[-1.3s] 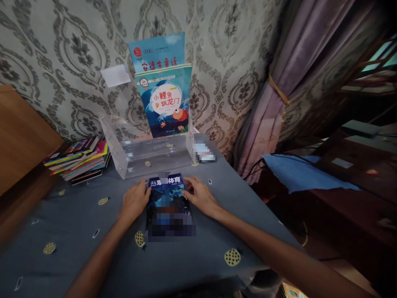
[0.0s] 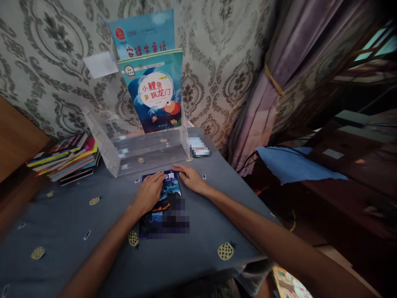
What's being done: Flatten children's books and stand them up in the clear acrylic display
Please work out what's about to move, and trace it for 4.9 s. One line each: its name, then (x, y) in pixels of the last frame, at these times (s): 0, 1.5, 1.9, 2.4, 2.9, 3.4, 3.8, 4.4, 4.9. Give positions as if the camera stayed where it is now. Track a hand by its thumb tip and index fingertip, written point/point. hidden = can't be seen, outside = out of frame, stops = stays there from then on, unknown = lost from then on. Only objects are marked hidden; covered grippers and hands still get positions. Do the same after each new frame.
dark blue military sports book: (163, 204) (162, 199) (162, 202) (162, 202) (161, 202) (163, 201) (161, 200) (151, 200) (151, 199)
left hand: (160, 183)/(168, 176) (169, 228)/(189, 225) (151, 191)/(160, 184) (136, 200)/(147, 193) (129, 242)/(146, 230) (166, 238)/(179, 227) (187, 236)/(192, 223) (161, 229)/(156, 235) (162, 220)/(165, 208)
right hand: (179, 173)/(170, 165) (177, 177)/(169, 170) (176, 178)/(169, 171) (176, 178)/(169, 171) (176, 178)/(168, 171) (176, 178)/(168, 172) (175, 179)/(168, 174) (182, 203)/(176, 194) (162, 180)/(153, 176)

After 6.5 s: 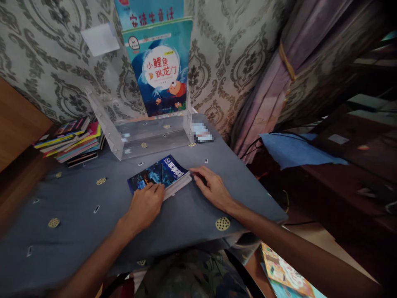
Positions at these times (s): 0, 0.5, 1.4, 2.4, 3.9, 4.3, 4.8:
dark blue military sports book: (159, 180) (160, 186) (168, 179) (163, 164) (160, 160) (166, 142) (167, 95)
left hand: (161, 192)/(163, 193) (155, 173)/(153, 169) (153, 153)/(154, 161) (140, 155)/(152, 158) (156, 168)/(154, 163) (159, 150)/(155, 145) (155, 109)/(149, 95)
right hand: (195, 177)/(187, 171) (190, 183)/(184, 183) (183, 171)/(182, 170) (179, 157)/(176, 161) (182, 166)/(181, 166) (185, 149)/(184, 149) (187, 103)/(186, 102)

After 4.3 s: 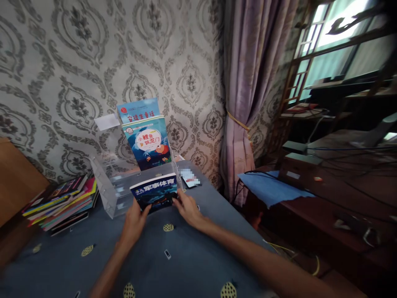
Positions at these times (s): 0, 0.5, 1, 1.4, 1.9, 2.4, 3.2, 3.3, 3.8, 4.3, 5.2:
dark blue military sports book: (156, 194) (154, 156) (157, 161) stops
left hand: (150, 204)/(147, 198) (146, 166)/(141, 157) (147, 168)/(142, 162) (145, 166)/(142, 165) (143, 164)/(143, 167) (143, 164)/(145, 170) (144, 167)/(146, 171) (144, 168)/(146, 171) (144, 173)/(145, 172) (85, 192)/(88, 189) (72, 197)/(73, 195)
right hand: (174, 199)/(173, 199) (170, 160)/(170, 159) (171, 161)/(170, 161) (172, 157)/(170, 155) (173, 154)/(171, 154) (173, 155)/(173, 158) (175, 159)/(175, 162) (175, 160)/(175, 162) (176, 163)/(177, 160) (174, 200)/(175, 197) (173, 206)/(173, 207)

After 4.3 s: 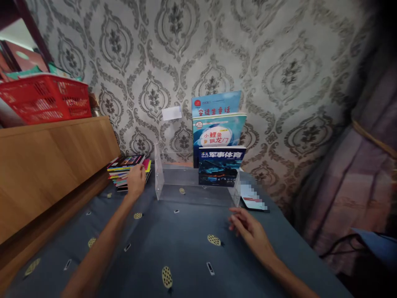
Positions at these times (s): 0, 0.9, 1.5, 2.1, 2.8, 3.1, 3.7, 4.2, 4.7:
black and magenta book with purple front cover: (127, 162) (126, 163) (125, 171) (120, 210) (130, 216) (136, 233) (162, 250) (205, 252) (208, 254)
left hand: (145, 169)/(146, 168) (135, 170)/(135, 168) (124, 184)/(130, 174) (111, 226)/(127, 211) (124, 204)/(121, 199) (131, 217)/(132, 206) (160, 226)/(162, 211) (201, 228)/(199, 212) (185, 217)/(186, 208)
right hand: (230, 215)/(228, 211) (227, 222)/(223, 222) (227, 223)/(222, 223) (226, 225)/(222, 224) (226, 226)/(221, 225) (226, 227)/(220, 225) (226, 228)/(219, 225) (227, 227)/(219, 224) (215, 230)/(207, 224)

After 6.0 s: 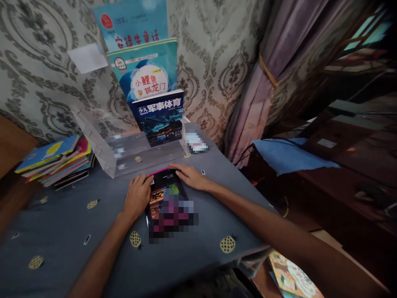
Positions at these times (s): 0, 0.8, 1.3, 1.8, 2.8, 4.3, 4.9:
black and magenta book with purple front cover: (169, 202) (165, 201) (169, 202) (168, 201) (163, 191) stops
left hand: (149, 184)/(155, 177) (173, 192)/(185, 187) (183, 221)/(199, 217) (191, 227)/(199, 220) (180, 212)/(192, 206) (136, 233)/(149, 221) (144, 226)/(156, 215)
right hand: (176, 172)/(167, 166) (177, 173)/(166, 164) (177, 173)/(166, 166) (178, 173)/(167, 169) (178, 174)/(167, 170) (164, 256)/(152, 221) (185, 234)/(172, 208)

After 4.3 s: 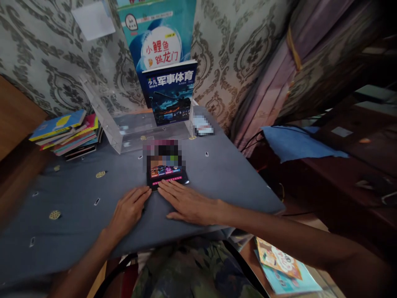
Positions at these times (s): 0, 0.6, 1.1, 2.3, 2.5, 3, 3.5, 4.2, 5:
black and magenta book with purple front cover: (166, 166) (165, 165) (166, 166) (174, 236) (171, 225) (168, 164) (170, 169) stops
left hand: (141, 199)/(153, 191) (148, 193)/(159, 186) (153, 165)/(159, 159) (156, 211)/(165, 197) (147, 200)/(159, 193) (153, 169)/(152, 162) (150, 162)/(152, 156) (151, 159)/(153, 151) (156, 156)/(163, 150)
right hand: (165, 218)/(156, 190) (185, 202)/(174, 181) (172, 158)/(167, 150) (198, 232)/(177, 212) (193, 213)/(178, 201) (176, 148)/(183, 159) (170, 158)/(170, 157) (174, 153)/(169, 145) (181, 145)/(174, 139)

